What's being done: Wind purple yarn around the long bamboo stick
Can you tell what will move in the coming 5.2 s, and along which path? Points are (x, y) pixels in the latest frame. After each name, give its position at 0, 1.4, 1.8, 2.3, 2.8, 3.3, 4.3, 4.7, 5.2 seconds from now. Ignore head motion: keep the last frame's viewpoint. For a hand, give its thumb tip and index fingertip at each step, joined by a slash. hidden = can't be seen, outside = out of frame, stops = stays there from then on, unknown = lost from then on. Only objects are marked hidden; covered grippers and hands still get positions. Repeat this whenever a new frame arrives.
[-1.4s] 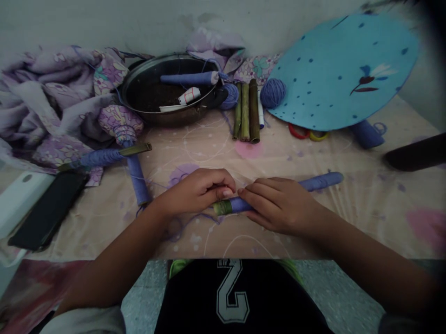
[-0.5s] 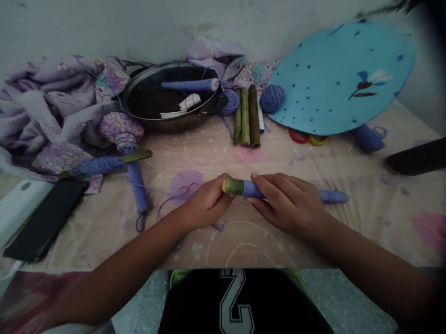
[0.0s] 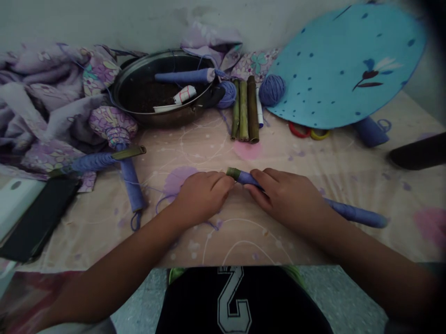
long bamboo stick wrapped in purple yarn: (303, 197) (297, 192) (294, 191) (291, 192) (287, 192) (288, 191) (297, 183) (301, 197) (304, 197)
loose strand of purple yarn: (192, 212) (195, 221) (195, 221) (195, 221) (194, 220) (194, 220) (196, 215) (196, 216) (197, 219)
left hand: (228, 187)/(228, 187) (228, 192)/(227, 196) (224, 184)/(223, 190) (229, 185)/(225, 192) (232, 182)/(229, 189) (227, 177)/(227, 184) (236, 189)/(235, 192) (231, 187)/(229, 186) (230, 185)/(228, 184)
right hand: (248, 187)/(253, 180) (244, 207)/(246, 198) (245, 206)/(244, 195) (243, 209)/(245, 197) (246, 204)/(246, 188) (247, 201)/(247, 184) (254, 179)/(260, 168) (248, 191)/(254, 187) (249, 190)/(255, 189)

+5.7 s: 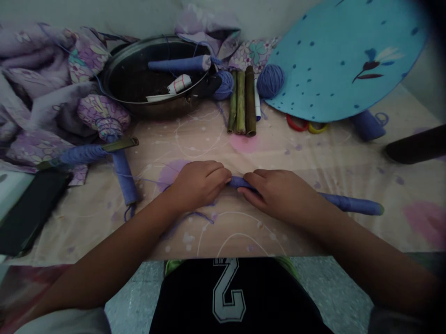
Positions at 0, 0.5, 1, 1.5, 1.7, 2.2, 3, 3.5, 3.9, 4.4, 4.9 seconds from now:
long bamboo stick wrapped in purple yarn: (300, 195) (300, 186) (290, 184) (287, 182) (288, 182) (283, 181) (302, 198) (307, 196) (299, 191) (287, 188) (287, 180)
left hand: (228, 180)/(225, 181) (229, 186)/(225, 190) (227, 184)/(221, 191) (225, 185)/(219, 192) (224, 184)/(219, 192) (227, 183)/(220, 193) (225, 189)/(222, 190) (229, 189)/(222, 192) (227, 191)/(222, 194) (225, 191)/(219, 196) (224, 187)/(216, 192)
right hand: (242, 190)/(248, 188) (241, 199)/(246, 190) (241, 203)/(246, 196) (245, 201)/(245, 191) (248, 197)/(244, 191) (247, 191)/(249, 176) (242, 188)/(250, 188) (244, 197)/(250, 192) (241, 203)/(247, 195) (238, 205)/(241, 196) (242, 190)/(244, 192)

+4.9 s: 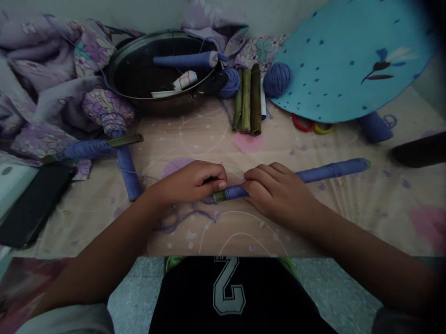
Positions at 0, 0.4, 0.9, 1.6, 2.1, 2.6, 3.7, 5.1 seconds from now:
long bamboo stick wrapped in purple yarn: (293, 180) (292, 176) (281, 184) (295, 181) (289, 181) (292, 183) (291, 173) (275, 173)
left hand: (229, 186)/(221, 190) (230, 180)/(223, 185) (234, 187)/(226, 195) (225, 193)/(218, 194) (228, 186)/(221, 189) (232, 185)/(224, 188) (236, 197)/(232, 200) (232, 194)/(229, 197)
right hand: (246, 189)/(248, 191) (248, 181)/(244, 177) (239, 192)/(245, 180) (237, 207)/(248, 190) (235, 205)/(248, 187) (235, 198)/(250, 187) (234, 201)/(256, 188) (236, 204)/(244, 190)

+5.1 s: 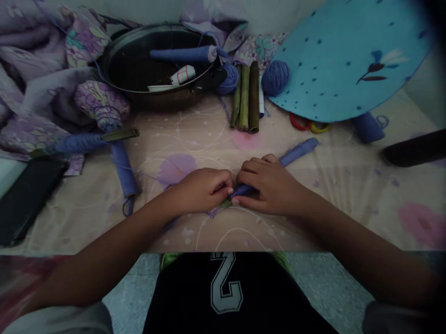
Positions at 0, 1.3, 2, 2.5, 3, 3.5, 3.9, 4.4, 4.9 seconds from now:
long bamboo stick wrapped in purple yarn: (272, 170) (273, 171) (277, 175) (276, 176) (278, 174) (275, 174) (280, 171) (293, 174) (302, 185)
left hand: (229, 191)/(226, 194) (228, 188)/(225, 192) (226, 180)/(220, 185) (226, 178)/(220, 184) (225, 174)/(222, 179) (228, 177)/(219, 184) (231, 177)/(225, 180) (234, 181)/(232, 187) (234, 189)/(229, 191)
right hand: (233, 201)/(240, 187) (236, 200)/(242, 185) (235, 199)/(242, 182) (229, 194)/(241, 180) (232, 187)/(241, 177) (232, 192)/(241, 181) (237, 186)/(248, 173) (244, 167)/(257, 166) (242, 176)/(253, 181)

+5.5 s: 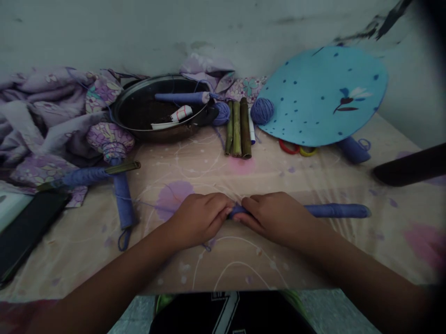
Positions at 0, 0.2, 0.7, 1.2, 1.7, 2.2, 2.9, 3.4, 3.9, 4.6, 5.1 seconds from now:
long bamboo stick wrapped in purple yarn: (295, 212) (295, 209) (285, 205) (273, 206) (277, 197) (290, 202) (287, 205) (284, 206) (281, 201) (294, 212) (295, 213)
loose strand of purple yarn: (191, 238) (191, 238) (188, 240) (188, 240) (189, 236) (192, 237) (192, 237) (191, 237) (196, 233) (203, 238) (205, 240)
left hand: (229, 210)/(227, 213) (227, 209)/(226, 212) (223, 211)/(219, 216) (224, 209)/(216, 213) (224, 204)/(224, 212) (228, 211)/(219, 211) (225, 212)/(223, 217) (224, 210)/(220, 215) (223, 202)/(226, 209) (221, 211)/(216, 213) (221, 212)/(225, 209)
right hand: (237, 216)/(249, 213) (236, 217)/(248, 211) (231, 224)/(243, 212) (235, 229)/(240, 214) (237, 205)/(246, 195) (237, 202)/(251, 199) (232, 219)/(243, 212) (234, 228)/(245, 218) (238, 215)/(250, 205) (241, 200)/(255, 204) (240, 200)/(252, 206)

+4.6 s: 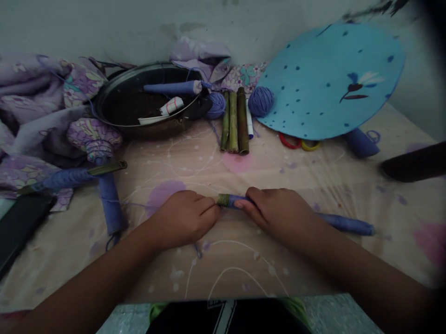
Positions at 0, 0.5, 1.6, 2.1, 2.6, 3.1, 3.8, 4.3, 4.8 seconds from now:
long bamboo stick wrapped in purple yarn: (294, 214) (295, 216) (289, 208) (277, 207) (279, 208) (279, 210) (277, 205) (289, 204) (293, 207)
loose strand of purple yarn: (196, 243) (197, 247) (189, 236) (188, 237) (187, 232) (187, 233) (191, 224) (191, 219) (196, 215)
left hand: (216, 214)/(210, 216) (215, 215)/(219, 212) (218, 208)/(211, 211) (218, 211)/(207, 216) (217, 204)/(205, 211) (214, 217)/(214, 209) (217, 195)/(212, 200) (220, 212)/(224, 211) (216, 208)/(219, 204)
right hand: (237, 202)/(252, 204) (236, 202)/(250, 207) (229, 225)/(239, 212) (233, 222)/(236, 215) (228, 228)/(236, 218) (227, 232)/(236, 221) (238, 217)/(239, 196) (240, 197)/(247, 189) (236, 210)/(244, 207)

